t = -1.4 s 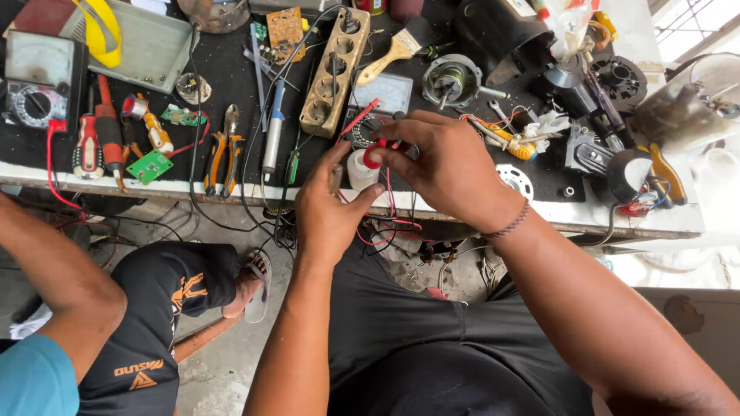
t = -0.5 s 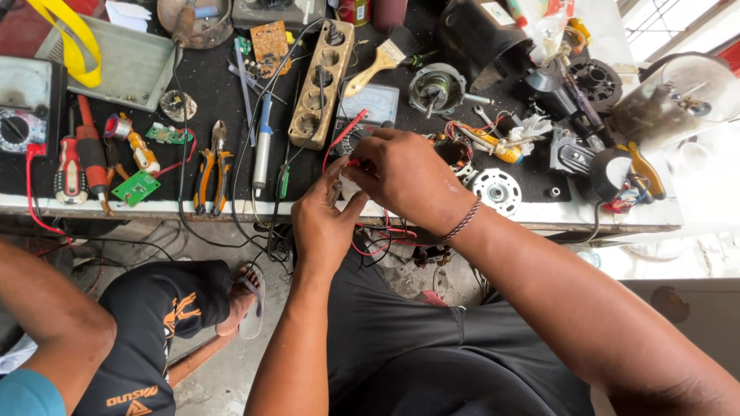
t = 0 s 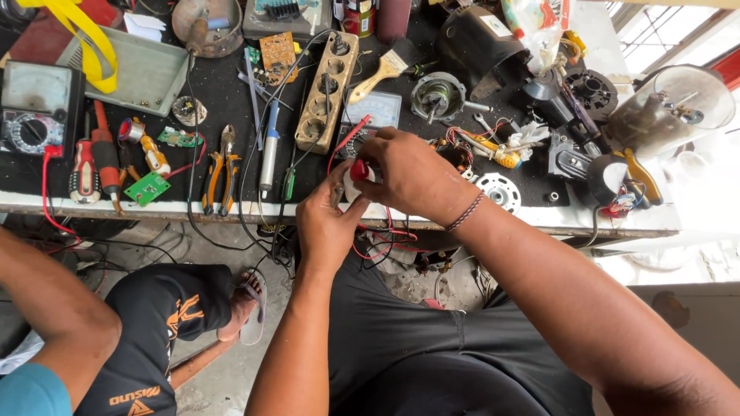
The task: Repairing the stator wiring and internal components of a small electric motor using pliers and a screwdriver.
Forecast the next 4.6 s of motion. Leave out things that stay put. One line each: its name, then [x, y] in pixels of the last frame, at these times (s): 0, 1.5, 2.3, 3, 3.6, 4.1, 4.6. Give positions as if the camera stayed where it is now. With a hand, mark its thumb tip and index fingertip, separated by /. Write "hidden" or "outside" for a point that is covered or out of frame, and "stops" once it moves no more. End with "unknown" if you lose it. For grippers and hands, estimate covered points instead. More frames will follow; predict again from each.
small plastic bottle with red nozzle cap: [356, 180] [353, 179] [355, 179] [457, 160] [703, 171] [683, 160] [739, 152]
screwdriver with translucent handle: [336, 194] hidden hidden [335, 208] [354, 252] [347, 263] [353, 261]
left hand: [369, 200]/[350, 165] [371, 198]/[352, 162] [372, 198]/[352, 163] [378, 201]/[347, 151] [392, 246]/[392, 219] [384, 256]/[384, 230] [389, 258]/[390, 232]
right hand: [356, 184]/[356, 159] [360, 182]/[362, 163] [365, 185]/[361, 163] [468, 167]/[476, 145] [718, 163]/[732, 161] [693, 148]/[705, 145] outside

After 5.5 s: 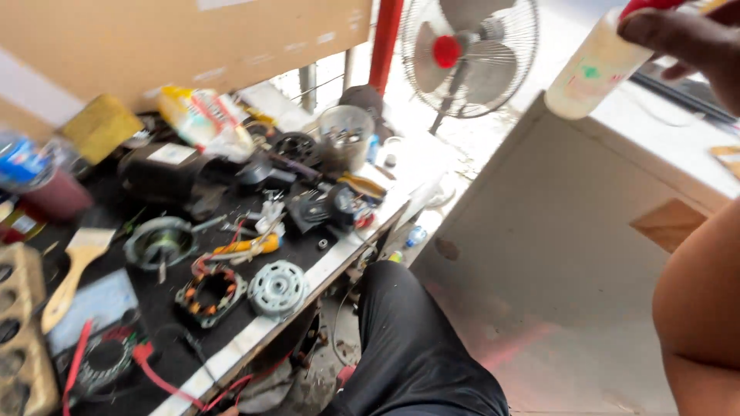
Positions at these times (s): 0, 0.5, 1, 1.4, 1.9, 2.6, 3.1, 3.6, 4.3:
small plastic bottle with red nozzle cap: [597, 67] [637, 66] hidden hidden hidden hidden hidden hidden hidden
screwdriver with translucent handle: hidden hidden hidden hidden outside outside [202, 309] [203, 203] [213, 194]
pliers with yellow and black handles: [361, 185] [361, 185] [361, 185] [361, 185] [356, 177] [371, 167] [356, 213] [303, 238] [302, 239]
right hand: [634, 27]/[630, 18] [661, 30]/[670, 32] [474, 164]/[468, 142] [361, 188]/[363, 172] [362, 191]/[362, 172] [382, 178]/[380, 161] [352, 243]/[349, 227] [293, 280]/[294, 253] [294, 279]/[295, 252]

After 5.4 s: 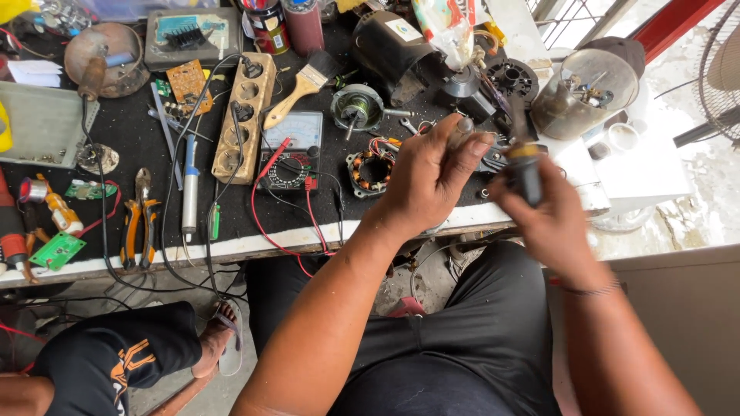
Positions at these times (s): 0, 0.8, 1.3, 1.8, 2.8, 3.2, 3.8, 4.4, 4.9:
screwdriver with translucent handle: [461, 134] [457, 129] [466, 138] [454, 128] [451, 92] [459, 100] [467, 109] [492, 155] [486, 143]
pliers with yellow and black handles: [523, 156] [535, 125] [693, 52] [550, 118] [462, 195] [465, 199] [467, 202] [564, 162] [645, 132]
round silver motor end cover: hidden [430, 222] [430, 222] [430, 222] [429, 217] [431, 224] [432, 229] [415, 206] [415, 206]
left hand: [482, 145]/[472, 150] [478, 144]/[470, 146] [486, 149]/[474, 141] [474, 135]/[466, 138] [469, 101]/[482, 84] [476, 112]/[488, 89] [481, 122]/[492, 104] [513, 162]/[507, 167] [502, 155]/[499, 138]
right hand: [492, 192]/[504, 167] [523, 164]/[511, 77] [621, 115]/[642, 94] [530, 167]/[545, 84] [438, 221]/[458, 181] [438, 221]/[458, 182] [442, 220]/[461, 180] [556, 196]/[543, 122] [613, 200]/[643, 70]

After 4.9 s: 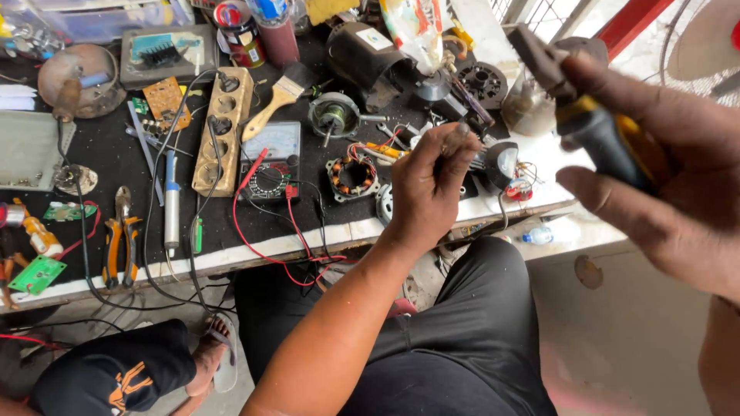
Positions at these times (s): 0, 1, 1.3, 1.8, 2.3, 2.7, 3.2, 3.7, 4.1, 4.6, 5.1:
screwdriver with translucent handle: [453, 140] [462, 141] [461, 132] [430, 92] [437, 92] [441, 90] [447, 95] [454, 109] [447, 105] [436, 97] [429, 96]
pliers with yellow and black handles: [587, 121] [558, 122] [590, 116] [568, 126] [574, 129] [575, 128] [576, 127] [514, 106] [542, 75] [563, 87] [554, 94]
left hand: [469, 150]/[466, 135] [482, 158]/[481, 142] [475, 151]/[475, 134] [447, 105]/[452, 84] [447, 114]/[444, 79] [443, 117]/[444, 78] [453, 122]/[445, 82] [461, 135]/[450, 101] [454, 130]/[444, 95] [445, 125]/[435, 88] [429, 124]/[433, 86]
right hand: [566, 186]/[580, 65] [554, 166]/[532, 91] [560, 170]/[575, 61] [554, 181]/[561, 87] [558, 181]/[567, 91] [560, 181]/[569, 92] [560, 180]/[568, 90] [519, 136]/[507, 69] [518, 132]/[513, 31] [539, 147]/[555, 37] [533, 154]/[543, 47]

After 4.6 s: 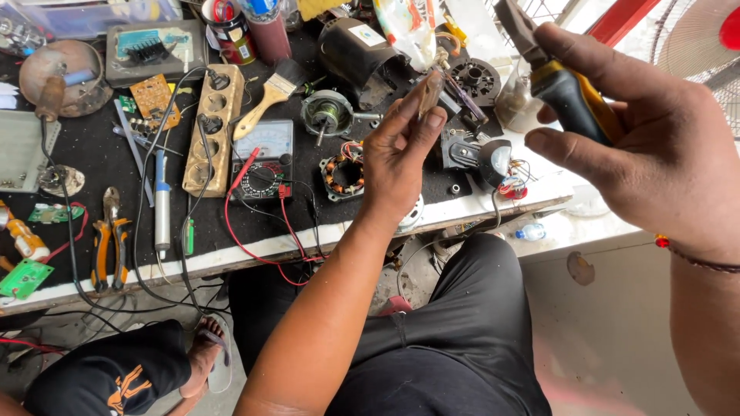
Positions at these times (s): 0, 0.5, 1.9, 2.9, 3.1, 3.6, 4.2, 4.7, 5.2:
screwdriver with translucent handle: [430, 94] [423, 92] [421, 117] [427, 87] [432, 87] [447, 108] [434, 90] [452, 87] [436, 80]
pliers with yellow and black handles: [557, 83] [548, 91] [529, 90] [542, 112] [543, 111] [489, 109] [538, 99] [449, 185] [429, 195]
left hand: [438, 121]/[429, 84] [423, 120]/[427, 82] [421, 137]/[429, 106] [428, 113]/[425, 79] [430, 114]/[429, 80] [447, 125]/[447, 93] [433, 117]/[434, 83] [450, 109]/[452, 73] [431, 98]/[433, 66]
right hand: [534, 144]/[549, 33] [527, 151]/[537, 43] [513, 157]/[512, 39] [527, 167]/[531, 75] [528, 167]/[530, 74] [494, 144]/[492, 105] [520, 159]/[522, 57] [418, 211]/[454, 166] [394, 217]/[429, 178]

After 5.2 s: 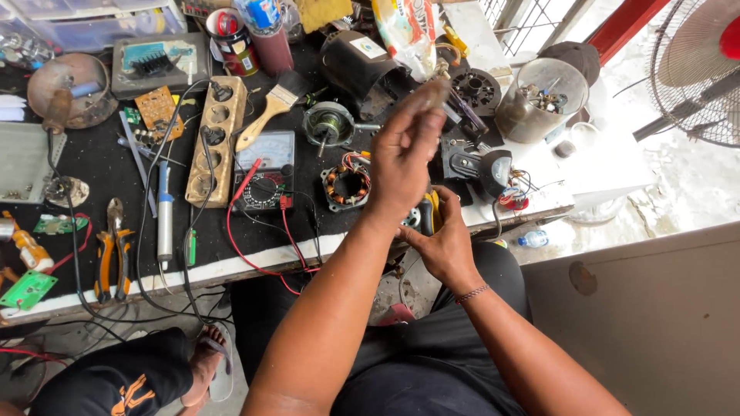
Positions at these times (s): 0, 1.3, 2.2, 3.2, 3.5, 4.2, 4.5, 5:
screwdriver with translucent handle: [436, 95] [401, 106] [450, 149] [438, 140] [428, 120] [375, 91] [394, 108] [400, 126]
pliers with yellow and black handles: [429, 206] [423, 204] [525, 159] [423, 210] [421, 208] stops
round silver motor end cover: [409, 216] [407, 217] hidden hidden hidden [392, 209] stops
left hand: [431, 113]/[433, 81] [408, 133]/[395, 94] [450, 173]/[443, 133] [445, 163]/[437, 119] [446, 148]/[439, 107] [380, 126]/[368, 83] [387, 130]/[393, 89] [390, 137]/[407, 94]
right hand: [395, 228]/[430, 189] [392, 232]/[426, 191] [533, 231]/[566, 170] [390, 233]/[421, 186] [397, 230]/[423, 189] [388, 237]/[420, 191] stops

